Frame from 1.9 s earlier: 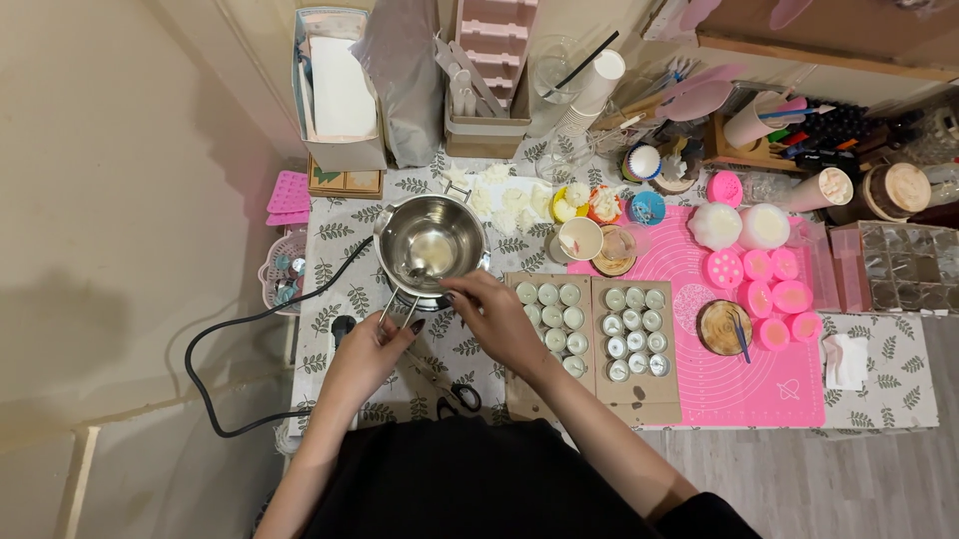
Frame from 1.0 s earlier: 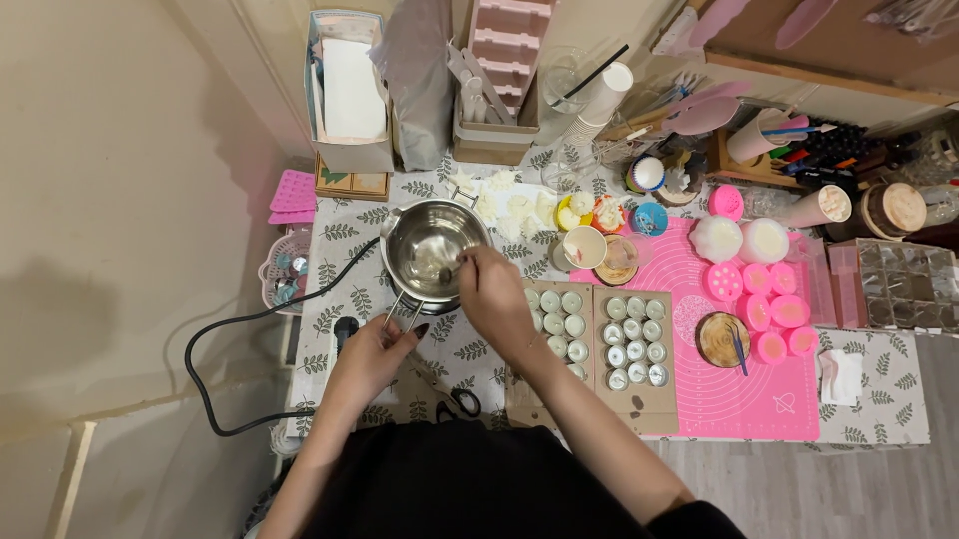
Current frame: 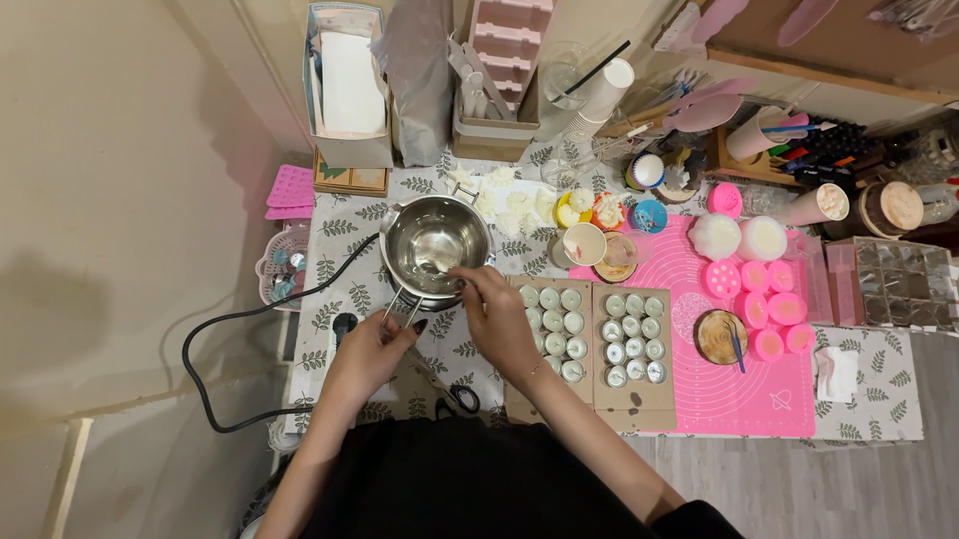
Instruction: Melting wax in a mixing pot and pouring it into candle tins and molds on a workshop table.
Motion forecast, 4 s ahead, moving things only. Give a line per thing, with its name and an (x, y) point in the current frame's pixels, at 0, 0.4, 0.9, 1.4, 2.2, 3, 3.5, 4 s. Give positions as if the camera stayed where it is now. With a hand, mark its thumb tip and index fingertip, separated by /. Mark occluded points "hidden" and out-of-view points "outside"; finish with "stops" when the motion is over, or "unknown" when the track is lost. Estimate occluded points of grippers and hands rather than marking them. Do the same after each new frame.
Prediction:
long metal spoon: (442, 271) (443, 281) hidden hidden (448, 280) (475, 265) stops
left hand: (413, 333)/(392, 342) (415, 333)/(395, 344) (412, 332)/(394, 345) (412, 332)/(394, 345) (412, 334)/(391, 346) (415, 336)/(397, 342) (409, 339)/(364, 294) (400, 340)/(366, 311)
right hand: (466, 285)/(452, 272) (463, 299)/(453, 285) (454, 317)/(440, 298) (455, 319)/(439, 300) (486, 286)/(468, 278) (515, 278)/(499, 268) (517, 278)/(501, 266) (507, 277)/(495, 264)

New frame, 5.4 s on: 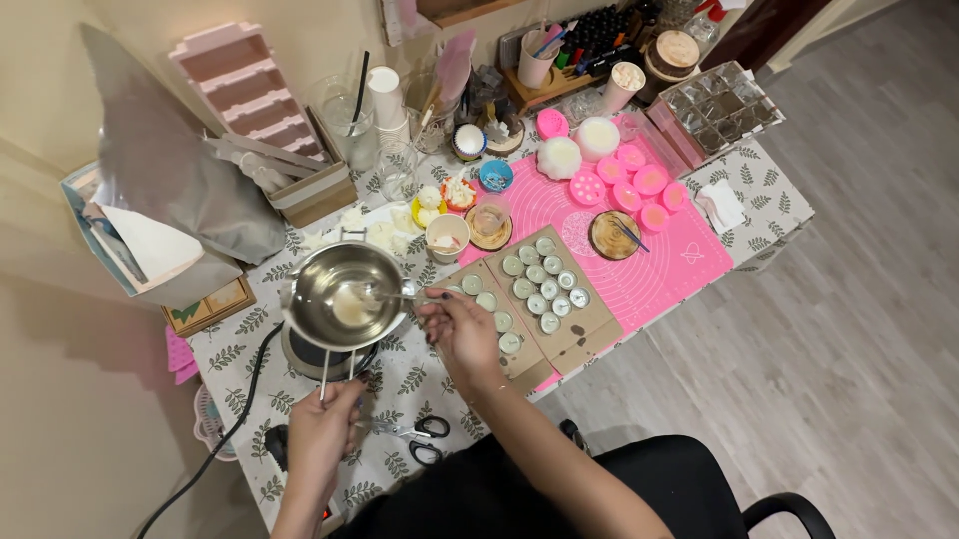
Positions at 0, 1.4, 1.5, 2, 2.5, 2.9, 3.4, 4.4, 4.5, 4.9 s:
steel melting pot with wire handle: (346, 296) (605, 190) (602, 190) (612, 186) (668, 184) (659, 197) (614, 198) (435, 290) (405, 301) (334, 329)
long metal spoon: (405, 296) (675, 185) (671, 188) (669, 181) (768, 181) (727, 204) (736, 206) (548, 250) (520, 258) (447, 288)
left hand: (357, 384)/(362, 398) (613, 256)/(610, 273) (612, 255)/(611, 269) (623, 251)/(620, 266) (672, 243)/(669, 260) (668, 255)/(666, 272) (634, 260)/(635, 277) (465, 372)/(475, 388) (442, 384)/(452, 396) (378, 401)/(387, 412)
right hand: (445, 301)/(429, 293) (714, 188)/(692, 186) (710, 190)/(688, 188) (709, 185)/(686, 181) (808, 195)/(789, 189) (748, 216)/(736, 210) (759, 215)/(746, 210) (599, 249)/(576, 247) (576, 253)/(550, 252) (500, 282)/(475, 279)

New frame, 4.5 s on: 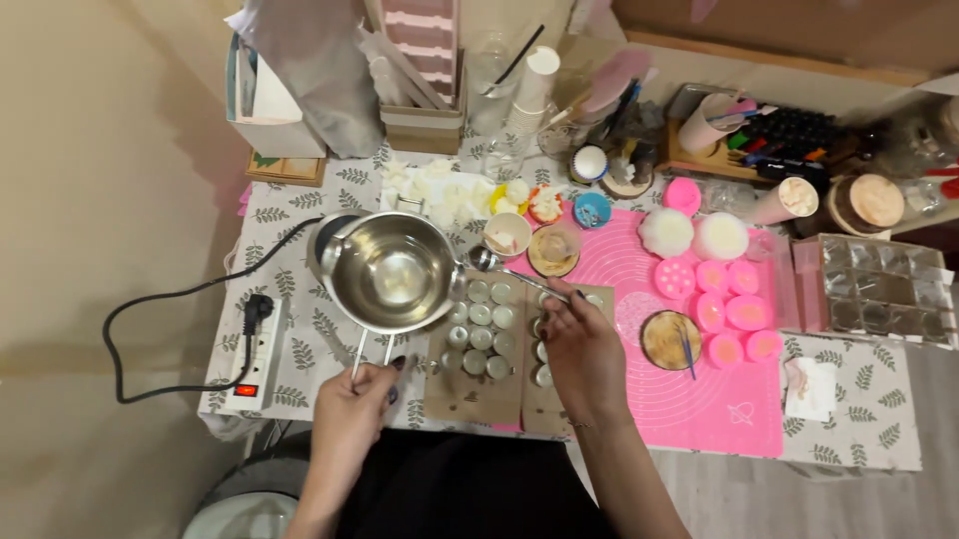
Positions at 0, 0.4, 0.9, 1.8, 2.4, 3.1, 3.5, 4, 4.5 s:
steel melting pot with wire handle: (391, 273) (314, 273) (309, 267) (284, 264) stops
long metal spoon: (520, 277) (431, 278) (405, 274) (243, 378) (115, 422) (106, 422) (119, 408) (261, 355) (418, 273)
left hand: (391, 370)/(396, 386) (326, 359)/(331, 372) (325, 352)/(330, 360) (288, 394)/(303, 379) (160, 416)/(185, 408) (161, 418)/(183, 410) (179, 409)/(196, 401) (304, 372)/(323, 370) (318, 361)/(242, 341)
right hand: (580, 297)/(555, 284) (486, 295)/(464, 280) (461, 288)/(437, 276) (305, 387)/(308, 379) (364, 346)/(381, 314) (346, 346)/(360, 311) (345, 348)/(356, 319) (338, 386)/(326, 375) (472, 303)/(463, 297)

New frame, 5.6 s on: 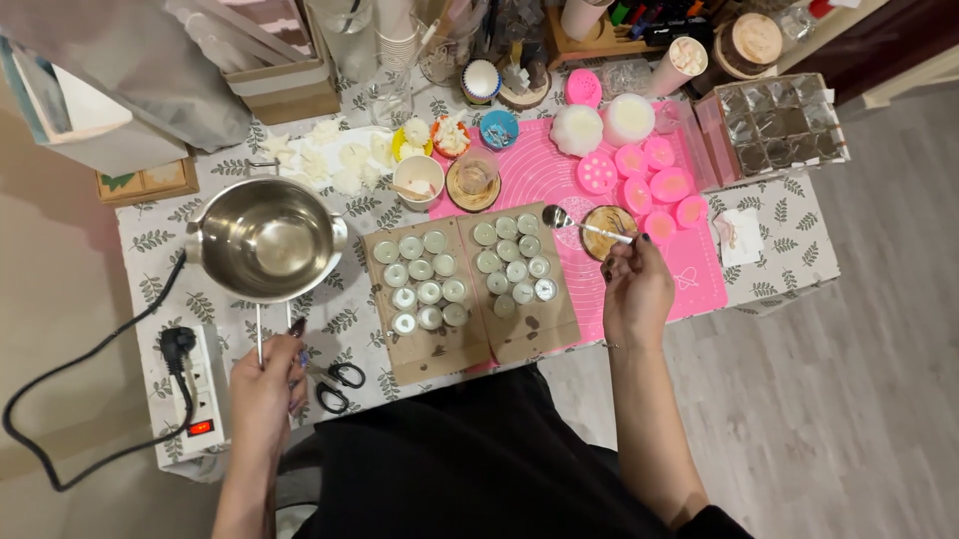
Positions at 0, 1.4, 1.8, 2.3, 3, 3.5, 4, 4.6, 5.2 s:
steel melting pot with wire handle: (265, 240) (485, 284) (472, 287) (464, 288) (476, 285) (475, 286) (461, 290) (463, 291) (456, 296)
long metal spoon: (592, 228) (522, 271) (538, 252) (561, 258) (520, 270) (530, 262) (558, 261) (507, 267) (513, 268)
left hand: (291, 339)/(300, 355) (514, 366)/(521, 388) (501, 366)/(511, 385) (496, 368)/(506, 380) (507, 367)/(516, 379) (506, 367)/(513, 377) (494, 368)/(501, 379) (496, 370)/(502, 374) (492, 372)/(500, 387)
right hand: (647, 239)/(629, 235) (558, 247)/(544, 250) (576, 232)/(563, 236) (591, 248)/(577, 248) (553, 248)/(539, 250) (567, 241)/(554, 245) (586, 250)/(574, 250) (539, 243)/(527, 245) (546, 245)/(536, 248)

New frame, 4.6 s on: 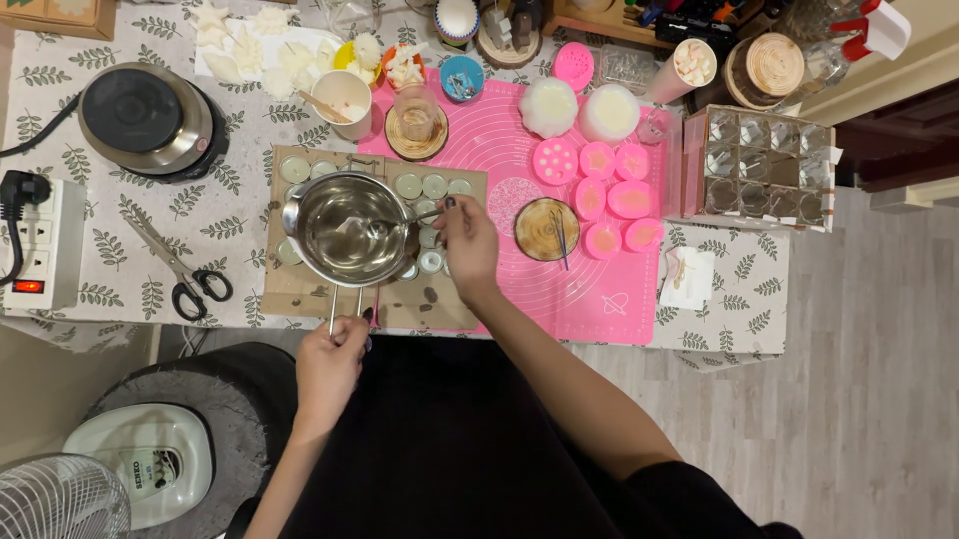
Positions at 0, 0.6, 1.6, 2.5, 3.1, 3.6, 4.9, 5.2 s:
long metal spoon: (412, 222) (426, 227) (443, 217) (448, 227) (449, 221) (409, 231) (448, 220) (415, 228)
left hand: (363, 323)/(370, 329) (357, 323)/(363, 342) (358, 321)/(364, 338) (357, 322)/(361, 346) (357, 320)/(363, 344) (366, 324)/(371, 348) (358, 321)/(363, 335) (361, 326)/(367, 336)
right hand: (454, 206)/(442, 206) (468, 214)/(457, 214) (488, 208)/(474, 209) (490, 217)/(478, 217) (490, 219)/(479, 216) (438, 218)/(429, 214) (486, 213)/(475, 212) (445, 214)/(434, 211)

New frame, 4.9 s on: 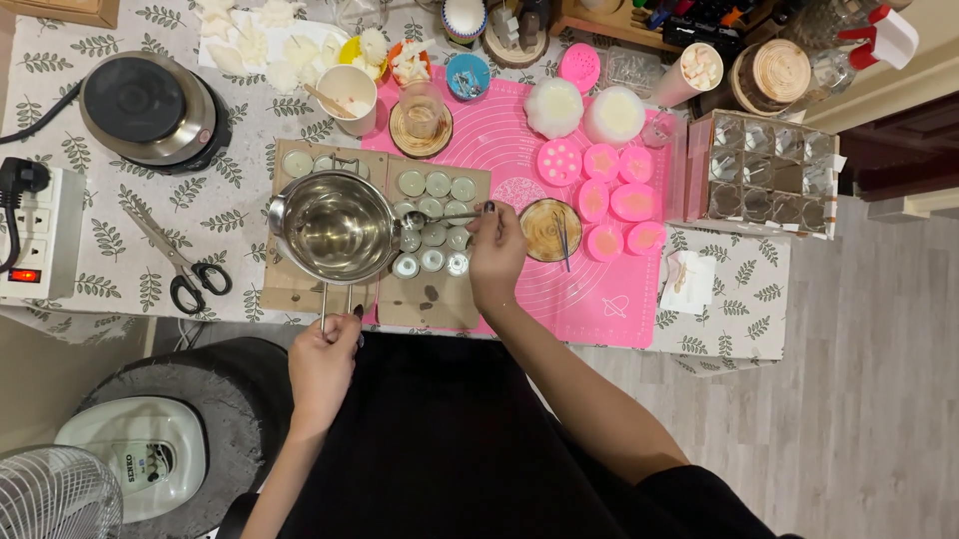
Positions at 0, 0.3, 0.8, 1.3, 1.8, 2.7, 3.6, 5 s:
steel melting pot with wire handle: (334, 228) (339, 229) (337, 240) (327, 243) (337, 244) stops
long metal spoon: (447, 217) (413, 224) (425, 242) (435, 247) (413, 228) (444, 247) (408, 239) (401, 240)
left hand: (355, 317)/(359, 330) (357, 321)/(363, 332) (354, 332)/(356, 352) (346, 332)/(349, 352) stops
right hand: (485, 211)/(474, 209) (444, 211)/(433, 208) (462, 223)/(451, 225) (464, 243)/(456, 236) (447, 219)/(436, 216) (478, 239)/(468, 236) (434, 225)/(423, 225) (429, 225)/(418, 225)

